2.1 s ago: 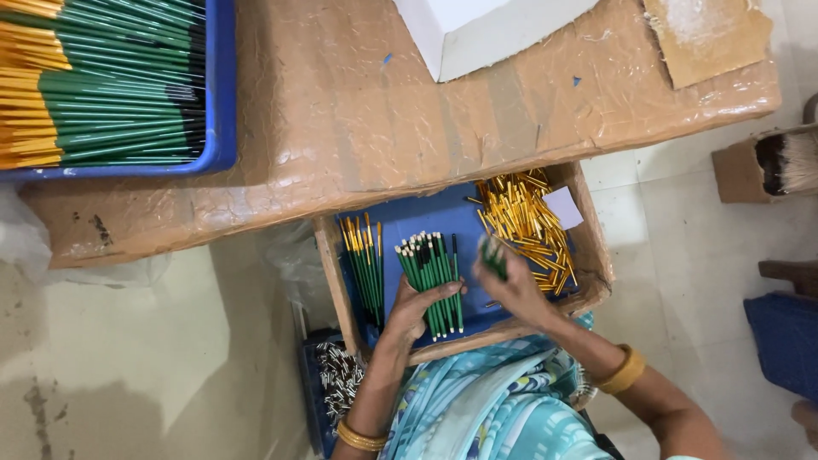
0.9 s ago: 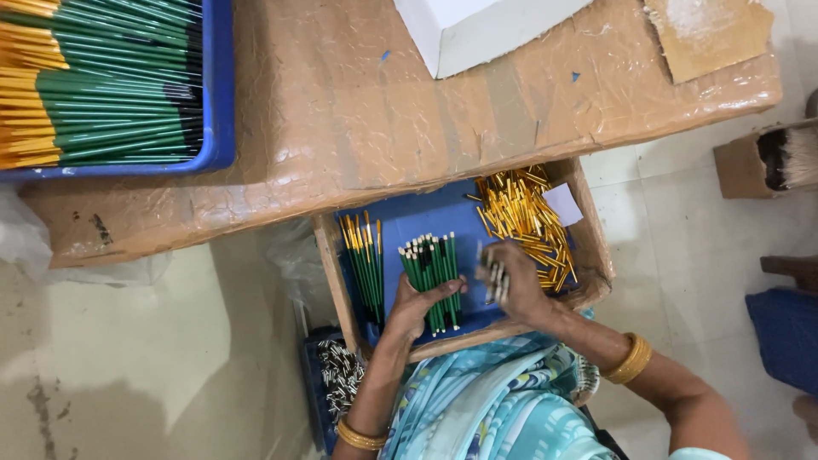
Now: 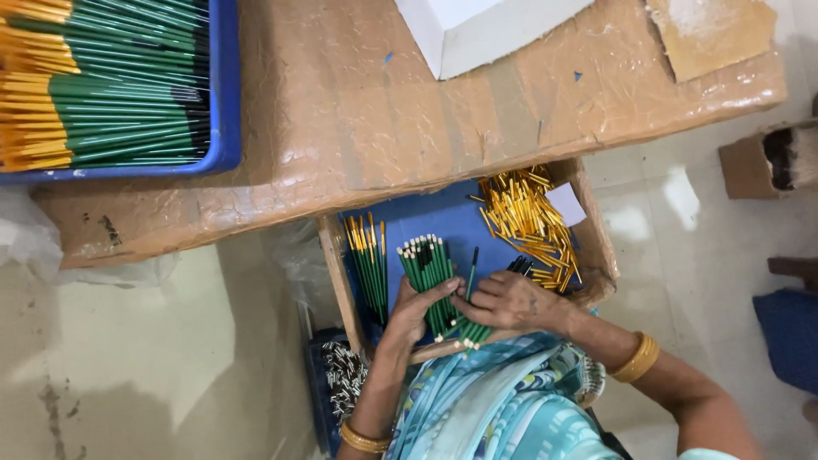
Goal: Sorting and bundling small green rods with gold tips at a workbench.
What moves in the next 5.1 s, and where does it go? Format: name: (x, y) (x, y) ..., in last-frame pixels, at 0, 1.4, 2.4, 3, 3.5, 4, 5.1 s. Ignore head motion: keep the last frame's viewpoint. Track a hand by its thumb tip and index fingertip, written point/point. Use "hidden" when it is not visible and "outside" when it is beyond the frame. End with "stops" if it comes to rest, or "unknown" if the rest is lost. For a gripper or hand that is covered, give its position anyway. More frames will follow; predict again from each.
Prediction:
bundle of green brush handles: (492, 307) (472, 274) (480, 275) (483, 316) (473, 272) (470, 275) (481, 314)
loose bunch of green brush handles: (429, 281) (429, 289) (432, 292) (426, 292) (426, 297) (431, 297) (425, 291)
left hand: (456, 283)/(452, 271) (456, 294)/(450, 277) (455, 293)/(451, 270) (448, 308)/(452, 272) (451, 310)/(444, 264) (454, 312)/(448, 275) (444, 309)/(456, 271)
right hand: (483, 313)/(457, 299) (452, 281)/(455, 273) (459, 278)/(459, 275) (472, 320)/(464, 295) (456, 283)/(448, 263) (453, 292)/(454, 272) (477, 315)/(467, 283)

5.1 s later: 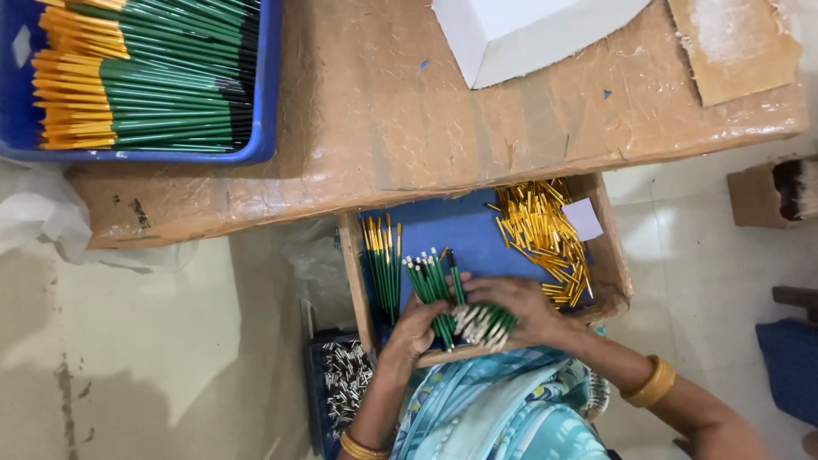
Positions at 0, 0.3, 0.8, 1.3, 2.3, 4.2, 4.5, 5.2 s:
bundle of green brush handles: (488, 319) (493, 303) (484, 271) (473, 272) (505, 289) (618, 100) (609, 93) (565, 140)
left hand: (451, 313)/(464, 276) (457, 308)/(464, 263) (459, 308)/(459, 278) (458, 306)/(459, 276) (446, 294)/(467, 267) unknown
right hand: (484, 320)/(476, 288) (478, 312)/(478, 285) (462, 286)/(462, 271) (455, 292)/(461, 266) (495, 313)/(499, 285) (554, 117)/(579, 75) (544, 129)/(560, 80) (540, 166)/(518, 92)

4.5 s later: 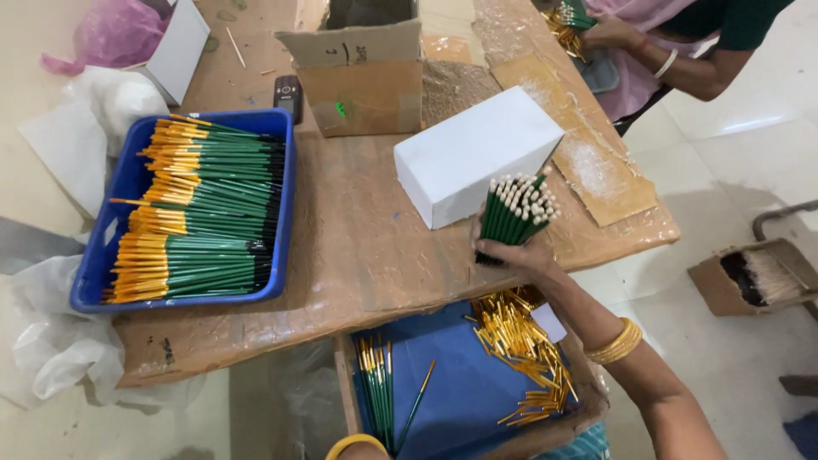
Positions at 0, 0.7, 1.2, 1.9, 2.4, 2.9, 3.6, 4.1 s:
bundle of green brush handles: (511, 217) (487, 250) (450, 247) (587, 214) (586, 214) (580, 143) (508, 129) (501, 131)
white cardboard box: (476, 153) (476, 153) (476, 153) (476, 153) (466, 157) (365, 127) (269, 169) (268, 180)
left hand: outside/(383, 391) (527, 277)/(507, 210) (477, 228)/(445, 182) (464, 221)/(401, 158) (443, 200)/(402, 157) (373, 217)/(313, 185) (309, 256)/(313, 213) (319, 347)/(319, 299)
right hand: (477, 245)/(478, 213) (479, 270)/(456, 223) (477, 293)/(478, 217) (552, 214)/(565, 212) (561, 198)/(575, 197) (568, 122)/(577, 121) (492, 117)/(506, 117) (483, 120)/(496, 119)

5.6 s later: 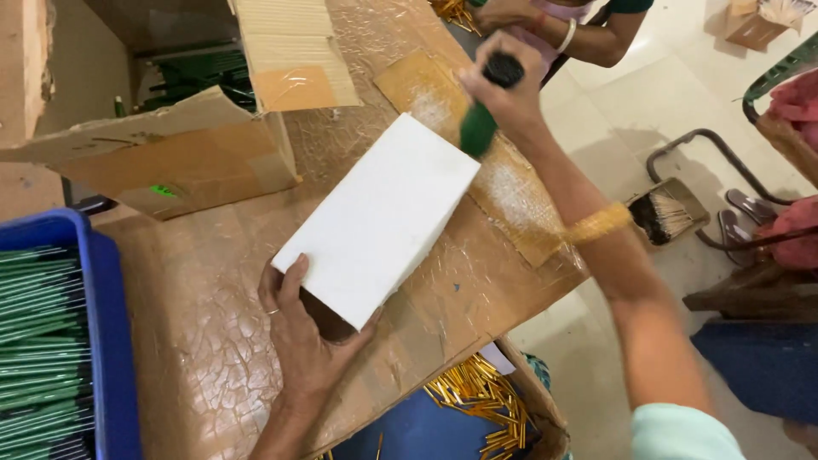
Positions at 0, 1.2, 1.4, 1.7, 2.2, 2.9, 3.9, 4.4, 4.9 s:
bundle of green brush handles: (489, 102) outside outside outside outside outside outside outside outside
white cardboard box: (377, 220) (371, 247) stops
gold brush tip: hidden hidden hidden hidden hidden hidden (417, 452) outside outside
left hand: (376, 314)/(295, 256) outside outside outside outside outside outside outside outside
right hand: (469, 70)/(487, 70) outside outside outside outside (431, 394)/(424, 379) (423, 431)/(418, 437) (424, 451)/(429, 449) (421, 404)/(415, 389)

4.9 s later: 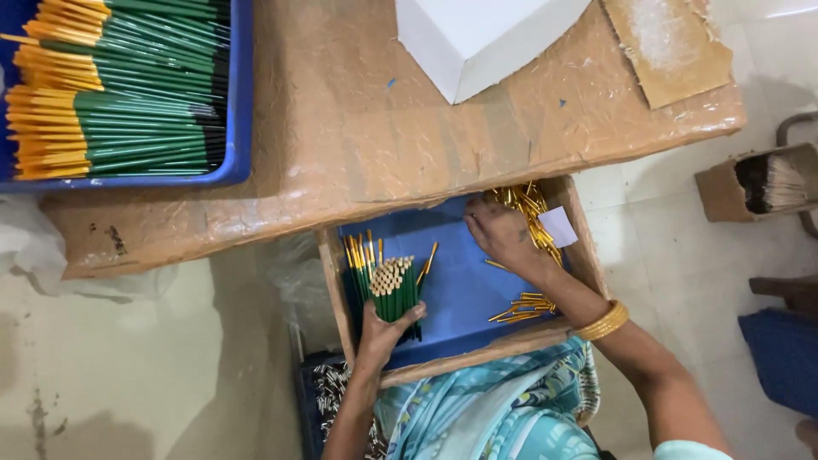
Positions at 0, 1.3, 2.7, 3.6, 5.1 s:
bundle of green brush handles: (396, 298) (393, 311) (414, 311) (407, 295) (405, 295)
left hand: (422, 308)/(416, 297) (418, 326)/(409, 315) (432, 323)/(423, 302) (442, 306)/(437, 296) (436, 307)/(433, 296)
right hand: (472, 227)/(470, 213) (493, 201)/(489, 183) (474, 243)/(476, 241) stops

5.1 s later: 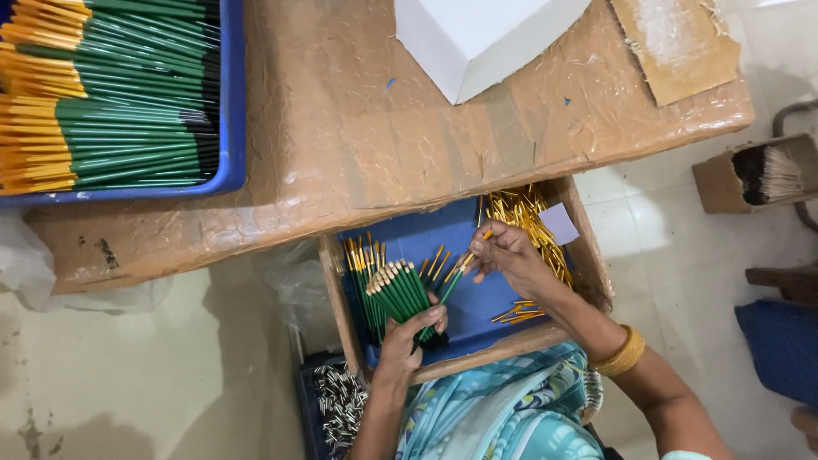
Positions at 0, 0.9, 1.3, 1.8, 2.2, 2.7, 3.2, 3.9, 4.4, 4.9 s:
bundle of green brush handles: (405, 299) (390, 307) (391, 296) (412, 302) (393, 311) (395, 298) (408, 296) (395, 306) (404, 296) (407, 306)
gold brush tip: (476, 249) (459, 265) hidden hidden hidden hidden hidden hidden hidden hidden
gold brush tip: hidden hidden (464, 236) (461, 257) (459, 263) (459, 263) hidden hidden hidden hidden
gold brush tip: hidden hidden hidden hidden hidden hidden (474, 245) (451, 259) hidden hidden
gold brush tip: hidden hidden hidden hidden hidden hidden hidden hidden (468, 239) (456, 261)
left hand: (437, 311)/(433, 300) (418, 321)/(409, 314) (425, 306)/(420, 293) (437, 307)/(430, 296) (420, 322)/(409, 313) (427, 311)/(420, 300) (439, 308)/(434, 297) (425, 319)/(416, 315) (439, 305)/(432, 296) (434, 313)/(424, 306)
right hand: (478, 244)/(476, 248) (475, 227)/(483, 226) (464, 232)/(461, 236) (456, 252)/(457, 258) (487, 198)/(478, 178) (492, 210)/(493, 206) (481, 236)/(475, 242) (479, 209)/(480, 208) (468, 235)/(462, 239) (468, 245)/(465, 249)

